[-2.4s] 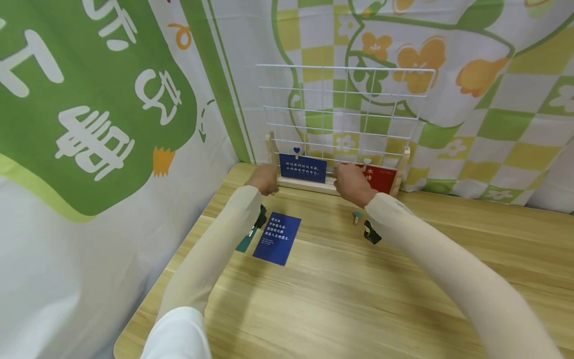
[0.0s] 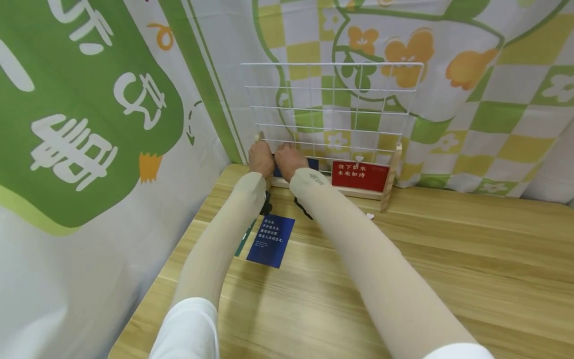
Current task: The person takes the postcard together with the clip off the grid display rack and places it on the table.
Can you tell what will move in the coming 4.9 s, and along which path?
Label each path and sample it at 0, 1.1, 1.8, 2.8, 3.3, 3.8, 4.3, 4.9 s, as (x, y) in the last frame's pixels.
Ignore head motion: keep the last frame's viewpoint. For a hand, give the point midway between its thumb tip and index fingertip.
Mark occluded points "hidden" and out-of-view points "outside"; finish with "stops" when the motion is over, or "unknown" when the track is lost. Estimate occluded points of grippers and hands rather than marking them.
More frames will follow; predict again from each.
wide blue postcard with two lines of text: (311, 165) (312, 165) (312, 165) (291, 171) (294, 173) (296, 180) (304, 187) (314, 200)
blue heart wooden clip: hidden hidden hidden hidden hidden hidden (320, 154) (352, 161)
left hand: (261, 153) (261, 153) (262, 153) (263, 155) (265, 158) (267, 165) (273, 171) (281, 181)
right hand: (277, 155) (273, 157) (274, 156) (280, 151) (285, 150) (295, 149) (314, 154) (340, 157)

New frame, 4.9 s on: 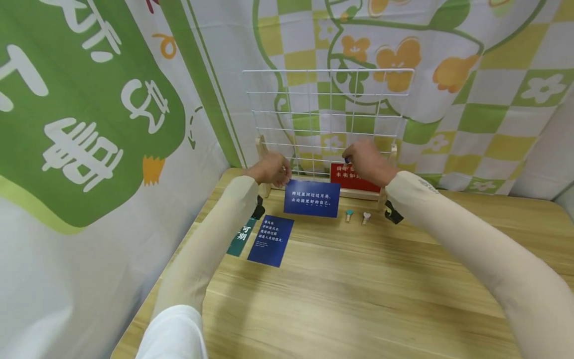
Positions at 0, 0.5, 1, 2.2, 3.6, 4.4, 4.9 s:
wide blue postcard with two lines of text: (312, 198) (322, 211) (330, 225) (336, 241) stops
blue heart wooden clip: (348, 162) (365, 179) (380, 196) (381, 218) stops
left hand: (280, 182) (290, 193) (299, 204) (306, 219) (302, 219) (300, 210) (311, 199)
right hand: (337, 158) (358, 172) (370, 191) (371, 211) (373, 212) (371, 197) (358, 176)

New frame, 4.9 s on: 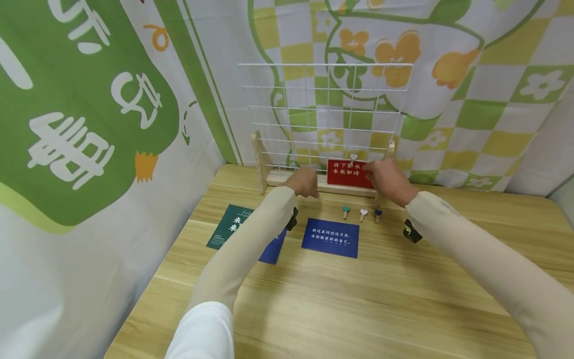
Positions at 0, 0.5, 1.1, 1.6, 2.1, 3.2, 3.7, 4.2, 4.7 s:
left hand: (307, 196) (310, 178) (318, 168) (319, 170) (320, 169) (322, 166) (321, 166) (320, 168) (317, 169)
right hand: (355, 173) (346, 159) (344, 162) (345, 161) (346, 162) (344, 157) (345, 159) (345, 159) (349, 154)

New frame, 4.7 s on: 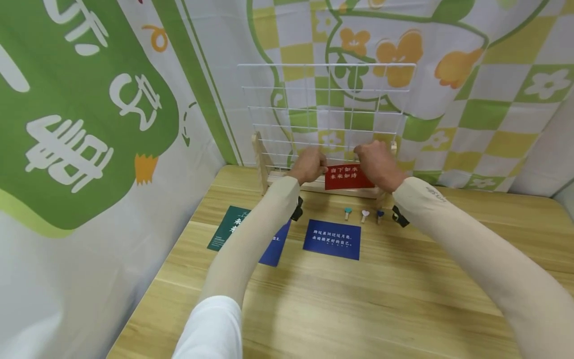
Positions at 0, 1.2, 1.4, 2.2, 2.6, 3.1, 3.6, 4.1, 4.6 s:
red postcard: (350, 177) (345, 187) (345, 192) (341, 222) (335, 242) (331, 260) (328, 271) (324, 278) (321, 280)
white heart wooden clip: hidden (391, 159) (395, 164) (408, 181) (410, 190) (413, 203) (415, 211) stops
left hand: (318, 170) (308, 178) (307, 182) (304, 205) (299, 221) (297, 237) (293, 246) (290, 253) (287, 256)
right hand: (350, 155) (380, 158) (385, 160) (397, 177) (400, 186) (401, 199) (406, 206) (409, 210) (408, 211)

